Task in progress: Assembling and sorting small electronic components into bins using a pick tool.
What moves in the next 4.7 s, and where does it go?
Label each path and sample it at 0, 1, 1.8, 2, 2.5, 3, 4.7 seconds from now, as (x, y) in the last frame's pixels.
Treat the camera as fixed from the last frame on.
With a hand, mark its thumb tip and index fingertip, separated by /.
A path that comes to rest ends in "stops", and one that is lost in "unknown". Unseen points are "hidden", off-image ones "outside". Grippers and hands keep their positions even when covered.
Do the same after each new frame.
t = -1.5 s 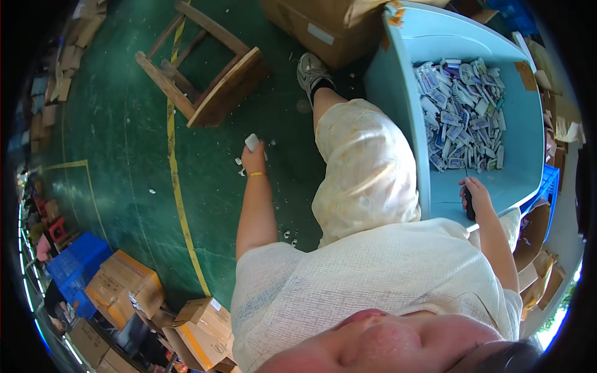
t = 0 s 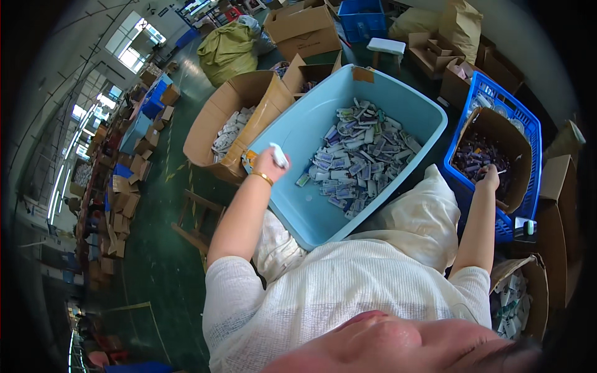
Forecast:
black-handled pick tool: (497, 173) (376, 216) (385, 220) (385, 220) (385, 221) hidden (388, 222)
left hand: (271, 146)/(276, 147) (159, 354)/(166, 346) outside outside outside (345, 322)/(352, 307) (339, 250)/(347, 257)
right hand: (489, 163)/(487, 165) (364, 211)/(360, 208) (371, 212)/(367, 212) (371, 212)/(366, 212) (370, 212)/(366, 211) (370, 211)/(367, 211) (374, 213)/(372, 213)

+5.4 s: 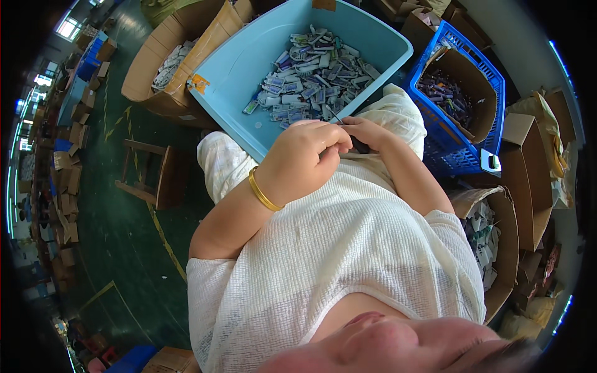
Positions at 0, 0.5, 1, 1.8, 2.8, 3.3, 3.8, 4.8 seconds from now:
light blue plastic tub: (300, 73) (300, 73) (300, 73) (300, 73) (300, 73) (300, 73) (300, 73) (314, 70)
black-handled pick tool: (354, 138) (357, 144) (353, 139) (351, 137) (351, 150) (340, 197) (353, 126) (350, 98)
left hand: (335, 146)/(345, 146) (335, 128)/(348, 127) (268, 101)/(271, 94) (185, 158)/(183, 159) (210, 135)/(207, 134) (210, 137)/(207, 135) (210, 139)/(206, 137) (302, 164)/(295, 151)
right hand: (338, 128)/(334, 131) (338, 128)/(335, 132) (338, 129)/(334, 132) (335, 128)/(331, 132) (339, 168)/(340, 170) (338, 209)/(321, 212) (335, 139)/(336, 146) (349, 103)/(355, 104)

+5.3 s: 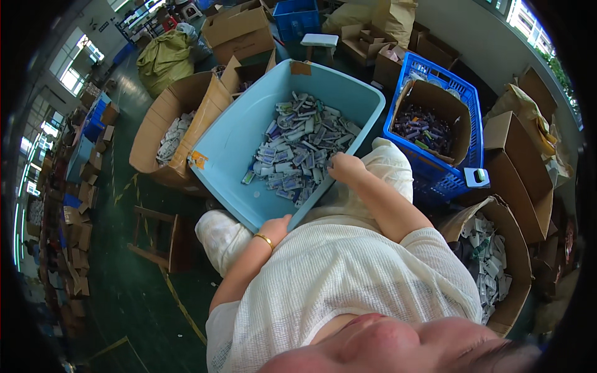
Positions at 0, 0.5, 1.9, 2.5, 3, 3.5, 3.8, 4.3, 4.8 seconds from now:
light blue plastic tub: (287, 145) (288, 144) (280, 149) (282, 151) (283, 153) (283, 154) (282, 154) (284, 154) (285, 158)
black-handled pick tool: (330, 164) (327, 167) (341, 158) (352, 146) (349, 152) (340, 165) (348, 154) (346, 163) (329, 159)
left hand: (293, 229)/(288, 220) (289, 232)/(286, 225) (238, 213)/(220, 210) (239, 212)/(221, 209) (232, 207)/(219, 204) (221, 209)/(211, 204) (220, 207)/(208, 203) (220, 212)/(209, 207) (222, 219)/(209, 215)
right hand: (328, 169)/(335, 168) (327, 174)/(334, 173) (339, 159)/(346, 162) (348, 148)/(352, 145) (343, 155)/(350, 156) (336, 168)/(343, 169) (343, 156)/(349, 157) (341, 166)/(352, 165) (333, 155)/(333, 150)

